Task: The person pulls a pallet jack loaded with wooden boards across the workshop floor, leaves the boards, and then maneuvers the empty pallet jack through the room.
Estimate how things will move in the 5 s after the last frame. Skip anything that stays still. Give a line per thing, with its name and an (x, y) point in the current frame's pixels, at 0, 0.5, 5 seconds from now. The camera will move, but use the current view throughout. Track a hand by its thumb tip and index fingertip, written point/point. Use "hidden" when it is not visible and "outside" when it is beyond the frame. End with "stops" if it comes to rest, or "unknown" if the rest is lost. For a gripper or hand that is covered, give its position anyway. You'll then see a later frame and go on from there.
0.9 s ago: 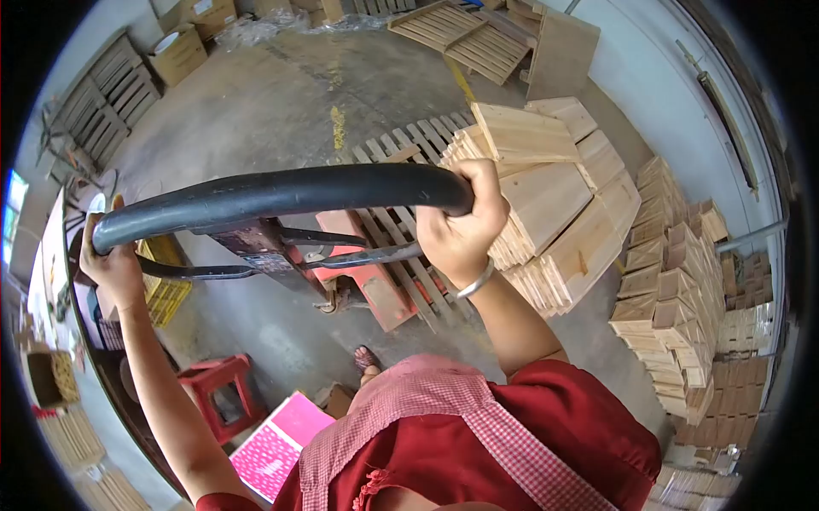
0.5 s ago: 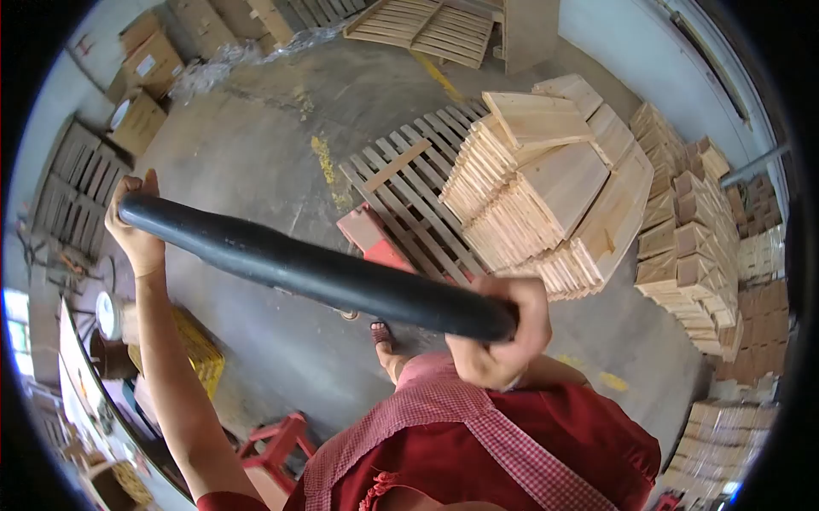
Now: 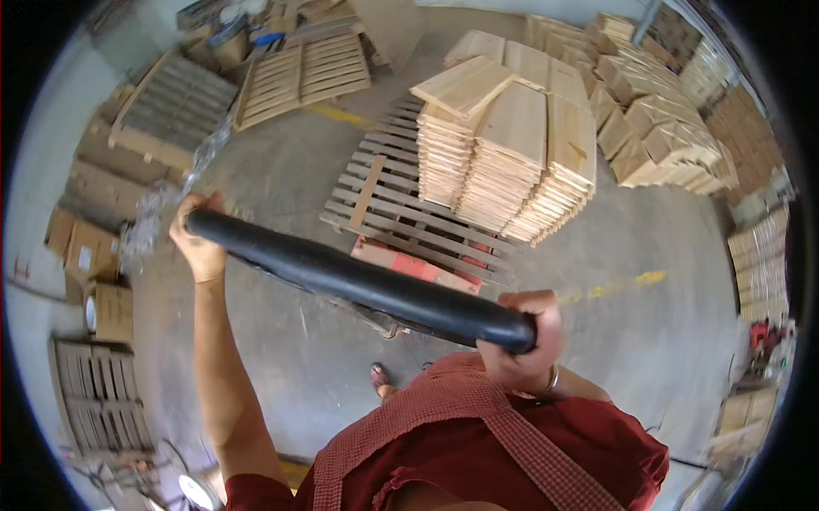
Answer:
red pallet jack with black handle: (390, 291) (355, 289) (571, 64)
grey slatted wooden pallet: (403, 198) (342, 230) (542, 38)
stack of light wooden boards: (509, 141) (448, 181) (570, 28)
left hand: (217, 195)/(209, 208) (341, 131)/(329, 138) outside
right hand: (481, 320)/(508, 308) (424, 339)/(435, 345) (610, 27)/(619, 15)

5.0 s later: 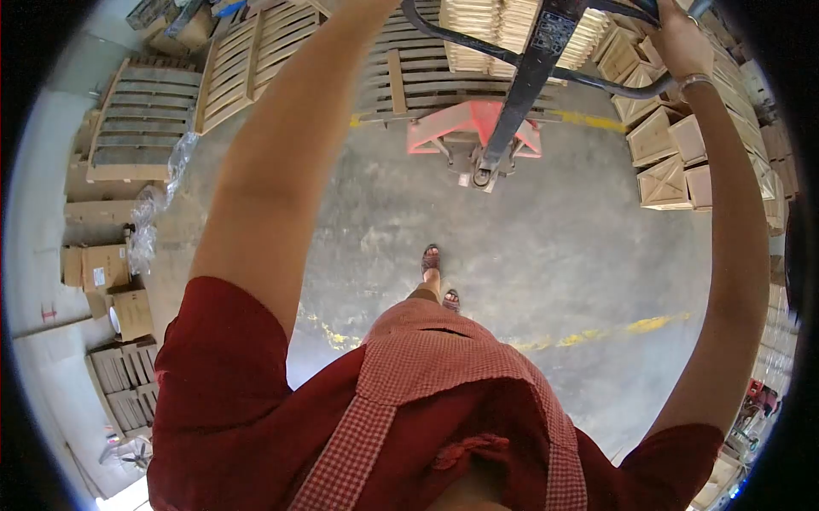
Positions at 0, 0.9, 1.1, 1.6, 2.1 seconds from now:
red pallet jack with black handle: (499, 130) (315, 242) (309, 220) (264, 216) (272, 403)
grey slatted wooden pallet: (429, 70) (253, 185) (247, 158) (219, 156) (208, 350)
stack of light wooden boards: (512, 28) (273, 110) (263, 93) (230, 104) (224, 368)
left hand: outside (179, 220)/(174, 188) (197, 239)/(199, 228) (171, 297)/(165, 269) (274, 452)/(274, 447)
right hand: (632, 20)/outside (459, 187)/(467, 127) (406, 117)/(422, 57) (305, 364)/(327, 357) (355, 487)/(365, 488)

